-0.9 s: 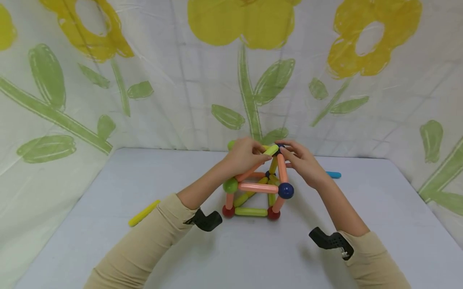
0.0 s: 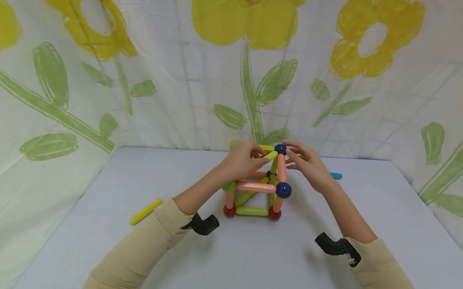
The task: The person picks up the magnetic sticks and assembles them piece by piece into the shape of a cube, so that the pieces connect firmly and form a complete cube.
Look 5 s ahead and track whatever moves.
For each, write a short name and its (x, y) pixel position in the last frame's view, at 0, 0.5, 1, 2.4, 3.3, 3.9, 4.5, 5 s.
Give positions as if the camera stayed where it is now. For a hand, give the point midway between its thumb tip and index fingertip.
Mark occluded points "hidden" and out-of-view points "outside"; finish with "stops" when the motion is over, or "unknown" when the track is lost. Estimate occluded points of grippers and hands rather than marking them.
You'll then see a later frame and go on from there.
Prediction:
long yellow magnetic stick: (146, 211) (146, 211) (146, 211) (186, 216) (237, 227) (244, 227) (242, 226) (241, 223)
short blue magnetic stick: (335, 176) (335, 176) (333, 176) (317, 198) (283, 225) (273, 226) (273, 221) (268, 214)
left hand: (264, 158) (207, 157) (157, 187) (191, 214) (243, 226) (250, 227) (249, 225) (247, 220)
right hand: (283, 147) (319, 163) (327, 175) (310, 197) (273, 225) (263, 228) (271, 219) (274, 212)

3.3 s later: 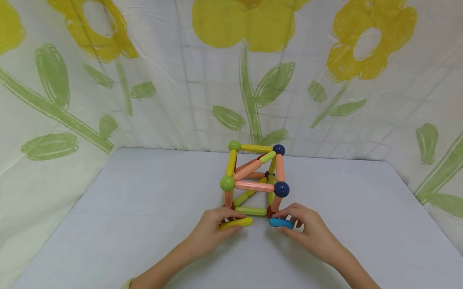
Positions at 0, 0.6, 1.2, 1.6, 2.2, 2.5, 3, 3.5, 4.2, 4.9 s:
long yellow magnetic stick: (236, 224) (242, 224) (241, 224) (239, 221) (243, 213) (244, 213) (249, 218) (247, 215) (246, 209) (246, 202)
short blue magnetic stick: (281, 223) (271, 225) (271, 219) (267, 212) (266, 200) (266, 200) (267, 201) (267, 201) (266, 198) (268, 195)
left hand: (241, 224) (248, 225) (248, 224) (246, 219) (247, 211) (245, 213) (233, 224) (233, 214) (233, 211) (231, 208)
right hand: (271, 224) (261, 227) (269, 218) (273, 211) (278, 206) (283, 200) (275, 192) stops

